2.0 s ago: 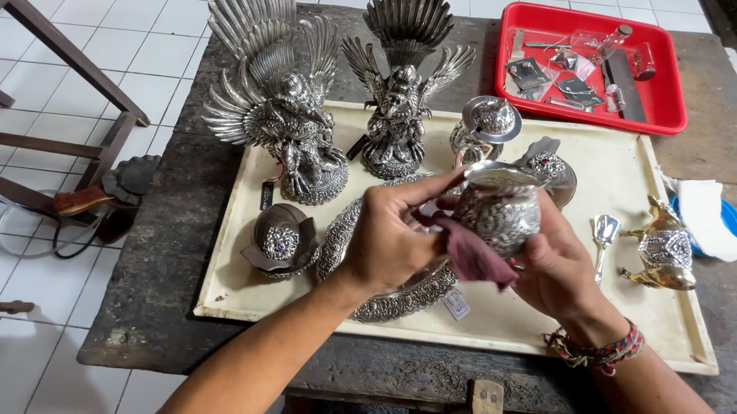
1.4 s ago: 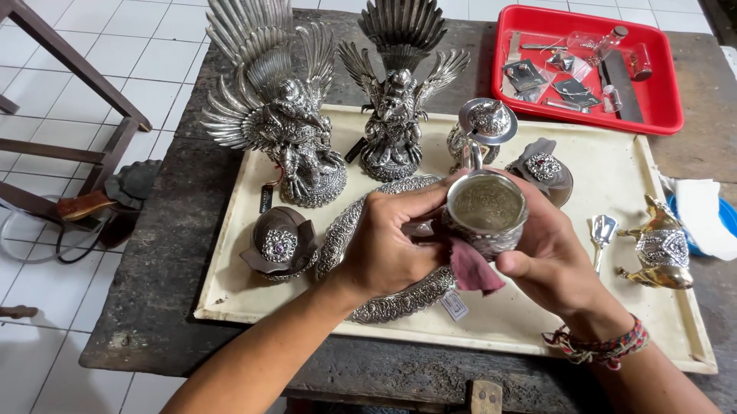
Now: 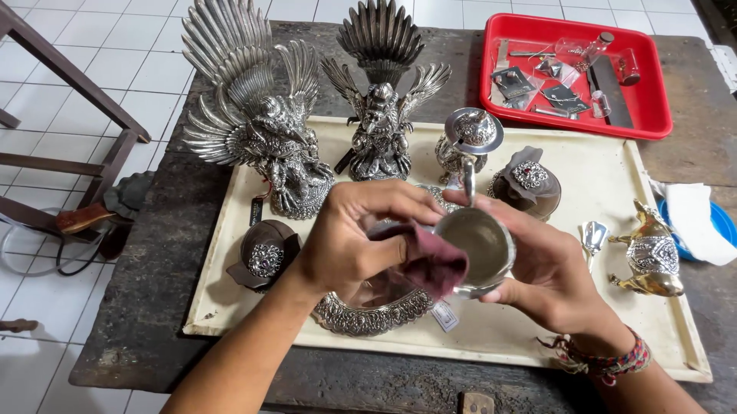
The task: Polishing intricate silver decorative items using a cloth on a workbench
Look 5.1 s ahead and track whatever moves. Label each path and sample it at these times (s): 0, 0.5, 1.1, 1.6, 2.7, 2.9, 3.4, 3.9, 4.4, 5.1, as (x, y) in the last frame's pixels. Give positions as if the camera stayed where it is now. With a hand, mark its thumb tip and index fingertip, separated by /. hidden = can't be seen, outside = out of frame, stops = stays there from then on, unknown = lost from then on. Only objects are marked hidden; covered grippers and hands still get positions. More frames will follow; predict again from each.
embossed silver pitcher: (474, 248) (444, 267) (456, 239) (458, 242) (462, 251) (464, 256) (466, 250) (452, 247) (456, 260) (456, 253)
maroon polishing cloth: (428, 259) (432, 253) (429, 232) (423, 226) (424, 249) (430, 237) (433, 260) (413, 240) (402, 224) (432, 229)
left hand: (430, 241)/(435, 224) (426, 224)/(398, 243) (427, 225)/(428, 221) (429, 220)/(411, 233) (415, 233)/(420, 243) (423, 220)/(443, 222) (442, 246)/(442, 231) (410, 221)/(412, 218) (397, 216)/(407, 212) (453, 233)/(418, 217)
right hand: (482, 295)/(475, 202) (450, 305)/(436, 229) (460, 283)/(455, 210) (462, 285)/(467, 211) (449, 286)/(443, 247) (460, 273)/(434, 272) (464, 290)/(465, 234) (438, 298)/(469, 204) (461, 298)/(465, 212) (465, 252)/(480, 242)

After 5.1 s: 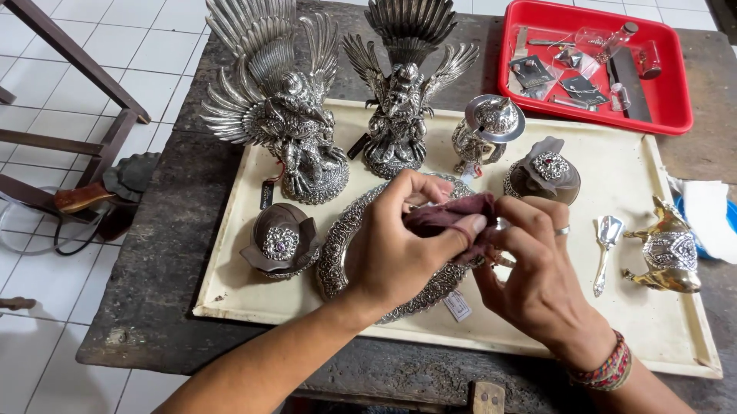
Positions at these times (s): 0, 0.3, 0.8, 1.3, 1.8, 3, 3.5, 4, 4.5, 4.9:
embossed silver pitcher: (478, 244) (492, 228) (484, 236) (476, 233) (493, 255) (483, 295) (482, 294) (477, 285) (487, 287) (485, 253)
maroon polishing cloth: (455, 219) (462, 214) (462, 224) (438, 208) (442, 222) (465, 222) (474, 234) (452, 219) (463, 231) (425, 199)
left hand: (477, 223)/(439, 207) (441, 202)/(441, 174) (464, 212)/(431, 170) (428, 186)/(477, 188) (462, 232)/(459, 218) (460, 208)/(437, 210) (466, 229)/(460, 236) (448, 209)/(432, 198) (453, 222)/(462, 213) (430, 187)/(437, 185)
right hand: (484, 243)/(504, 234) (495, 233)/(521, 236) (472, 243)/(500, 243) (481, 248)/(521, 235) (500, 302)/(528, 214) (512, 342)/(477, 251) (501, 339)/(481, 250) (491, 333)/(488, 244) (501, 335)/(503, 250) (487, 300)/(517, 225)

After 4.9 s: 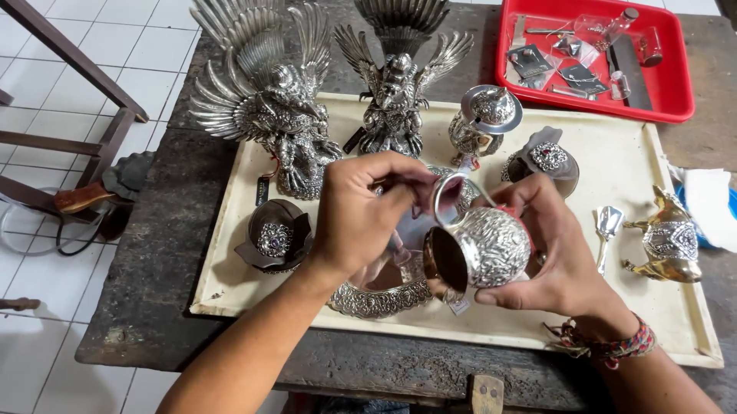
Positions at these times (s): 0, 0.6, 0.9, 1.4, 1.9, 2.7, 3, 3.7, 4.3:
embossed silver pitcher: (481, 247) (504, 206) (588, 172) outside (734, 96) (691, 115) (652, 130) stops
maroon polishing cloth: (419, 193) (423, 179) (418, 173) (403, 163) (405, 171) (436, 196) (440, 200) stops
left hand: (425, 182)/(431, 179) (423, 174)/(430, 168) (416, 178)/(428, 178) (401, 163)/(414, 171) (406, 164)/(411, 175) (433, 188)/(431, 195) (439, 189)/(438, 192) (438, 187)/(437, 189) (445, 201)/(446, 186)
right hand: (483, 295)/(513, 218) (484, 252)/(542, 179) (549, 226)/(598, 144) (721, 191)/outside (715, 146)/(717, 150) (660, 157)/(724, 83) (628, 165)/(683, 109) (726, 127)/outside (522, 215)/(539, 114)

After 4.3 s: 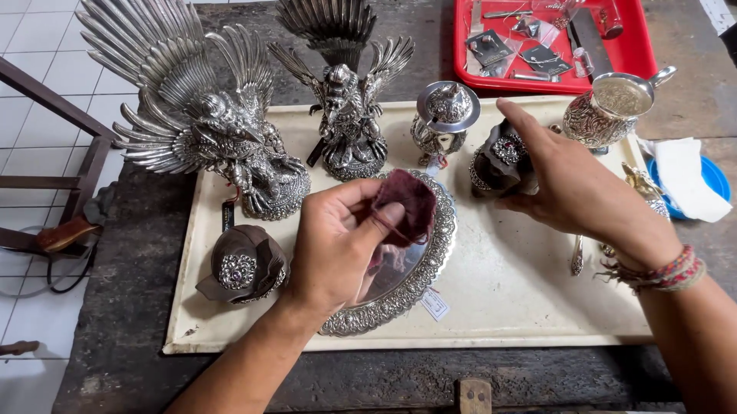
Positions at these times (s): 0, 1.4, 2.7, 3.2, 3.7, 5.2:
maroon polishing cloth: (405, 207) (455, 274) (445, 285) (458, 272) (460, 268) (454, 245)
brown ornament with silver filigree and red gem: (504, 159) (452, 240) (457, 257) (452, 243) (441, 238) (454, 237)
left hand: (405, 210)/(408, 192) (458, 273)/(448, 197) (413, 264)/(459, 214) (450, 268)/(455, 204) (450, 266)/(445, 202) (447, 231)/(449, 199)
right hand: (495, 209)/(498, 104) (474, 273)/(454, 199) (458, 286)/(456, 216) (460, 285)/(460, 205) (456, 276)/(452, 206) (446, 268)/(446, 202)

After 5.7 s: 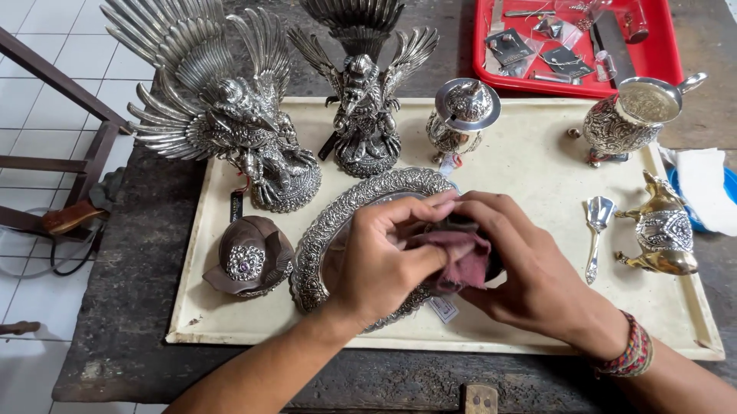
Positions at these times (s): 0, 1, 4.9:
left hand: (465, 249)/(455, 216) (467, 267)/(470, 221) (461, 256)/(462, 210)
right hand: (446, 283)/(455, 205) (463, 279)/(464, 198) (600, 357)/(608, 307)

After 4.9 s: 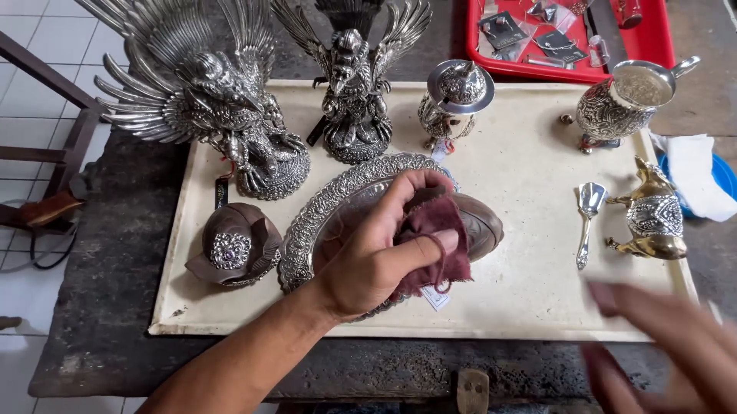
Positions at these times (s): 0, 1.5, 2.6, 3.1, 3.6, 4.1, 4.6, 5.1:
maroon polishing cloth: (434, 241) (433, 232) (435, 229) (430, 227) (426, 230) (426, 227) (423, 227) (433, 240)
brown ornament with silver filigree and red gem: (466, 228) (470, 221) (461, 218) (462, 218) (461, 219) (465, 219) (466, 216) (473, 214)
left hand: (450, 240)/(450, 193) (433, 230)/(464, 179) (458, 235)/(461, 185) (444, 223)/(461, 179) (441, 225)/(456, 180) (438, 231)/(459, 180) (429, 216)/(454, 179) (441, 248)/(450, 182)
right hand: (587, 338)/(596, 288) (462, 268)/(459, 178) (441, 261)/(445, 181) (446, 269)/(447, 179) (447, 270)/(448, 177) (456, 265)/(451, 176) (461, 262)/(453, 179) (475, 268)/(464, 179)

